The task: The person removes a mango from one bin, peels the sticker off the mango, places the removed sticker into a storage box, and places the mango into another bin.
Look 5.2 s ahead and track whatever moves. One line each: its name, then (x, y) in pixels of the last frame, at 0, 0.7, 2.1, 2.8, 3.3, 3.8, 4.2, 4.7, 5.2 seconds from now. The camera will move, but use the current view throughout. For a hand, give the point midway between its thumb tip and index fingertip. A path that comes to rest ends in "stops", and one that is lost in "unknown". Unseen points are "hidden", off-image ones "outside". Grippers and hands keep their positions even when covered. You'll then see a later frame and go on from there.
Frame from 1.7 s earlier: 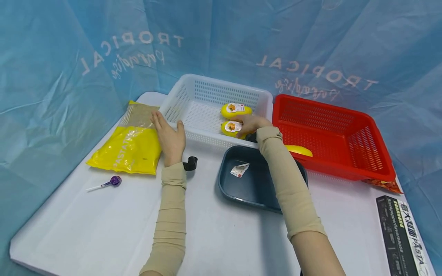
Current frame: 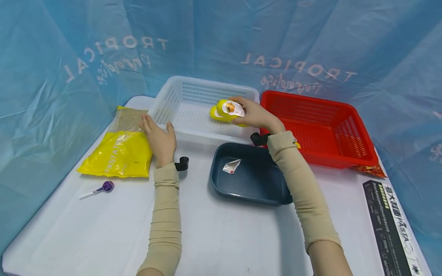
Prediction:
yellow mango: (232, 110) (246, 135) (265, 187) (251, 223) stops
white fruit sticker: (233, 109) (248, 134) (265, 186) (251, 225) (252, 226) (253, 228) (253, 225) (249, 228) (250, 234)
left hand: (154, 119) (160, 119) (257, 166) (256, 207) (251, 214) (253, 212) (257, 208) (257, 234) (250, 230)
right hand: (226, 112) (241, 136) (258, 186) (244, 220) stops

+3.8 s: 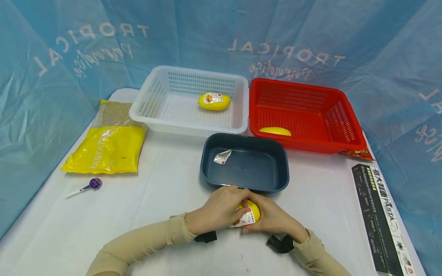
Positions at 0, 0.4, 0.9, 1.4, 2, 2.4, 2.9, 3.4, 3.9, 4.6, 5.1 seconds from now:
white fruit sticker: (244, 219) (244, 215) (240, 219) (241, 224) (242, 180) (233, 169) (229, 169) (230, 168) (231, 166) (232, 165) (230, 169)
left hand: (244, 203) (248, 199) (248, 225) (241, 221) (238, 174) (229, 160) (226, 165) (225, 167) (226, 168) (231, 160) (236, 164)

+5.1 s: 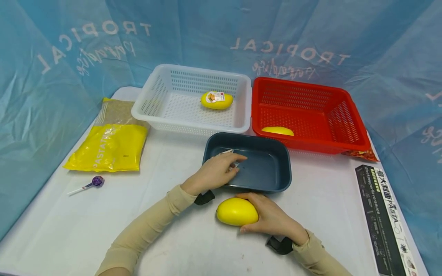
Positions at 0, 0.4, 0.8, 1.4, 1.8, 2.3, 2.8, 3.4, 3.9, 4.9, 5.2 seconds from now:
yellow mango: (237, 212) (234, 214) (233, 215) (239, 214) (240, 211) (240, 213) (241, 215) (242, 216) (244, 219) (252, 217) (260, 208)
left hand: (238, 164) (242, 172) (239, 180) (244, 199) (245, 200) (244, 209) (246, 213) (248, 214) (248, 218) (253, 220) (260, 211)
right hand: (232, 212) (229, 213) (228, 213) (244, 213) (253, 205) (265, 177) (275, 164) (297, 147) (319, 141) (344, 140) (349, 141)

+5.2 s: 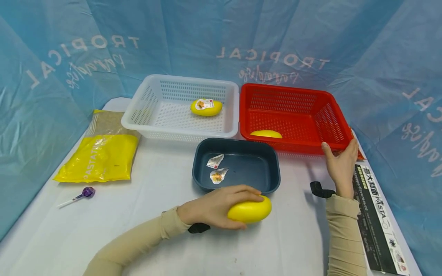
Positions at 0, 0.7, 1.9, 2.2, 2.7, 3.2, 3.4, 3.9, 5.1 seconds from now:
yellow mango: (249, 209) (263, 162) (278, 104) (283, 103) (276, 111) (268, 111) (268, 113) (267, 118) (262, 124)
left hand: (250, 212) (263, 163) (278, 104) (281, 100) (275, 106) (269, 107) (269, 108) (269, 114) (261, 117)

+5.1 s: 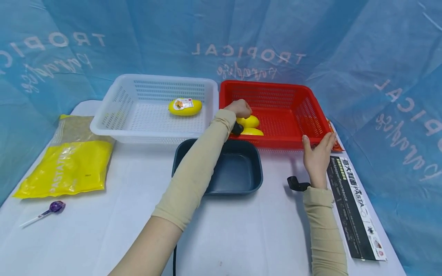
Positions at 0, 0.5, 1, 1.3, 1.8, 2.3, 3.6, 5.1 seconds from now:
left hand: (242, 115) (241, 107) (215, 109) (183, 111) (112, 113) (96, 120) (103, 122) (103, 122)

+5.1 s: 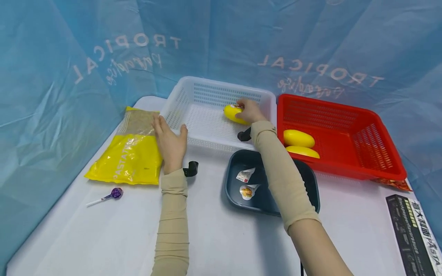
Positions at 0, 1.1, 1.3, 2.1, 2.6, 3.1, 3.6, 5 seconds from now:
yellow mango: (238, 114) (231, 111) (233, 105) (256, 116) (273, 135) (278, 158) (287, 172) (260, 237)
right hand: (231, 109) (226, 111) (227, 107) (250, 118) (268, 137) (274, 161) (283, 174) (258, 237)

